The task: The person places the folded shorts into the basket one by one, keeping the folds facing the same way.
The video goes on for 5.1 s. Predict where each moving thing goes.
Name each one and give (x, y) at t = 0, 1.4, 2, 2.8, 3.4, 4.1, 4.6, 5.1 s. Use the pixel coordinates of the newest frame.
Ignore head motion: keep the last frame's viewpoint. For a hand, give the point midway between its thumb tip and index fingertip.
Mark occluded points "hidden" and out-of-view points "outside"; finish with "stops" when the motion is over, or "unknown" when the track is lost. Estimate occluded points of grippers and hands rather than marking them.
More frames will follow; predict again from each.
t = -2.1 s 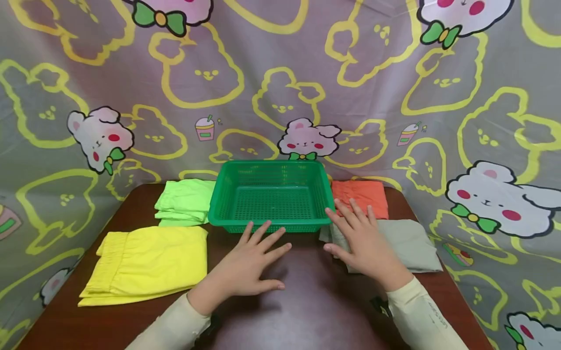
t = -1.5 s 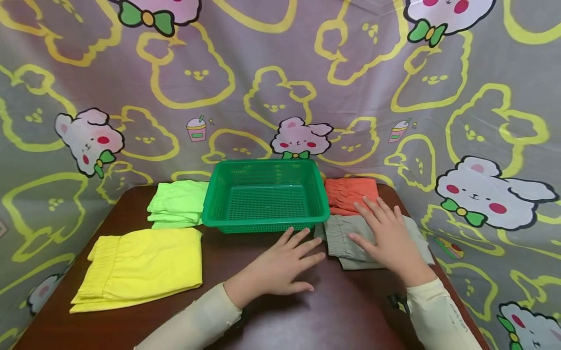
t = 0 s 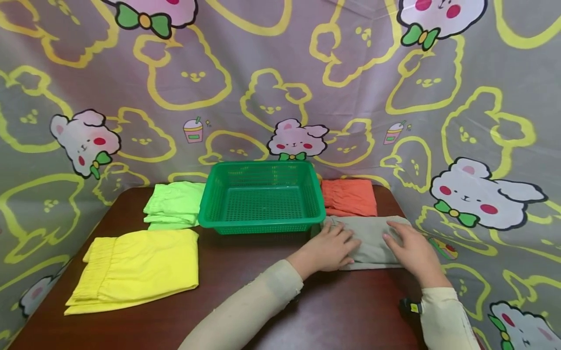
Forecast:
gray folded shorts: (368, 241) (368, 243) (368, 247) (366, 254) (364, 257) (358, 257) (351, 257) (344, 258)
left hand: (357, 253) (357, 257) (356, 261) (355, 269) (351, 271) (346, 273) (340, 272) (335, 272)
right hand: (386, 230) (382, 248) (382, 252) (385, 259) (379, 261) (375, 262) (370, 262) (364, 261)

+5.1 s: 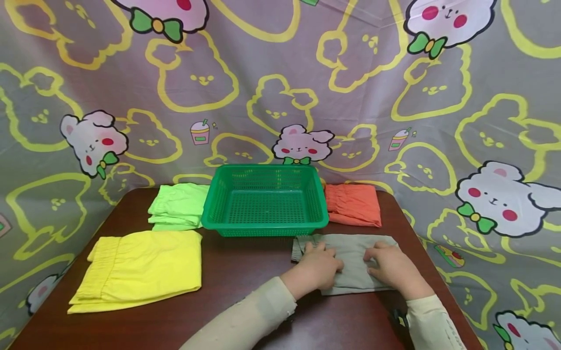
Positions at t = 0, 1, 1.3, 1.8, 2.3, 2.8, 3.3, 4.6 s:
gray folded shorts: (349, 262) (335, 262) (330, 262) (322, 263) (316, 263) (309, 263) (302, 263) (285, 264)
left hand: (338, 277) (322, 279) (317, 277) (308, 278) (301, 278) (294, 277) (287, 278) (270, 279)
right hand: (368, 267) (352, 269) (347, 268) (339, 268) (334, 268) (327, 270) (321, 269) (305, 270)

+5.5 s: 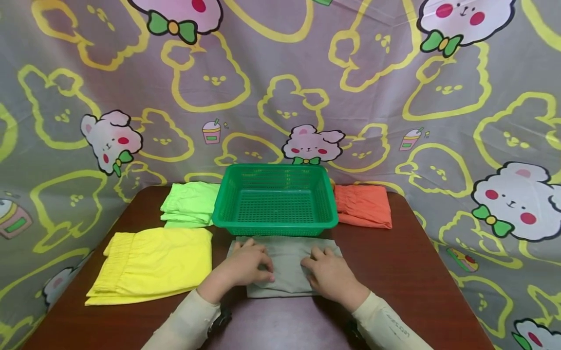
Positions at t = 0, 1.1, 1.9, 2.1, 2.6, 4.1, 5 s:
left hand: (272, 279) (264, 253) (246, 244) (243, 244) (241, 248) (251, 249) (254, 248)
right hand: (306, 271) (309, 264) (331, 254) (333, 258) (331, 263) (331, 259) (329, 258)

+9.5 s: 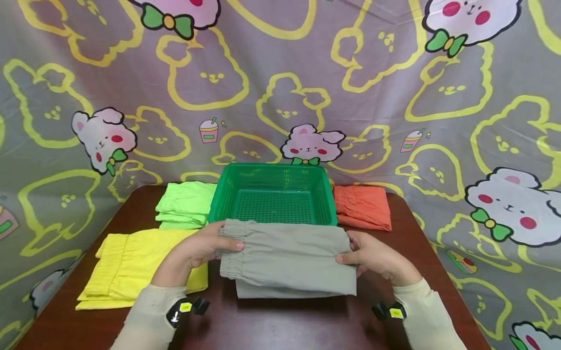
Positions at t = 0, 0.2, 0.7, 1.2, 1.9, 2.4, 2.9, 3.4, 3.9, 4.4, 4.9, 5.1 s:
gray folded shorts: (288, 258) (287, 256) (285, 252) (282, 247) (279, 238) (280, 231) (279, 216) (276, 210) (275, 200) (273, 194) (273, 190) (273, 190)
left hand: (246, 239) (244, 238) (240, 235) (237, 229) (236, 219) (236, 211) (236, 196) (235, 190) (235, 181) (234, 176) stops
right hand: (335, 252) (336, 250) (335, 247) (334, 244) (331, 235) (329, 225) (327, 215) (323, 209) (320, 199) (317, 191) (315, 187) (315, 186)

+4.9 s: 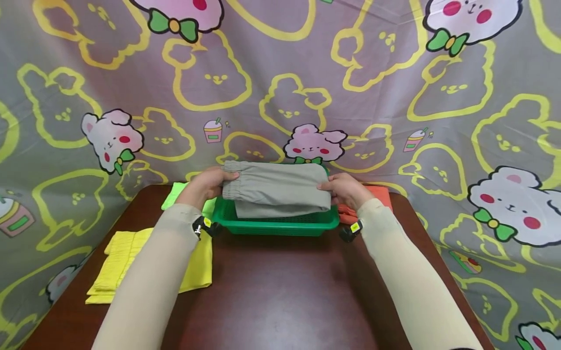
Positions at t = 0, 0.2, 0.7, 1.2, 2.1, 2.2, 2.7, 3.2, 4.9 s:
gray folded shorts: (275, 189) (276, 188) (277, 191) (278, 194) (279, 198) (279, 197) (278, 201) stops
right hand: (317, 186) (317, 185) (316, 187) (317, 190) (316, 193) (316, 194) (313, 195) (313, 195) (308, 203)

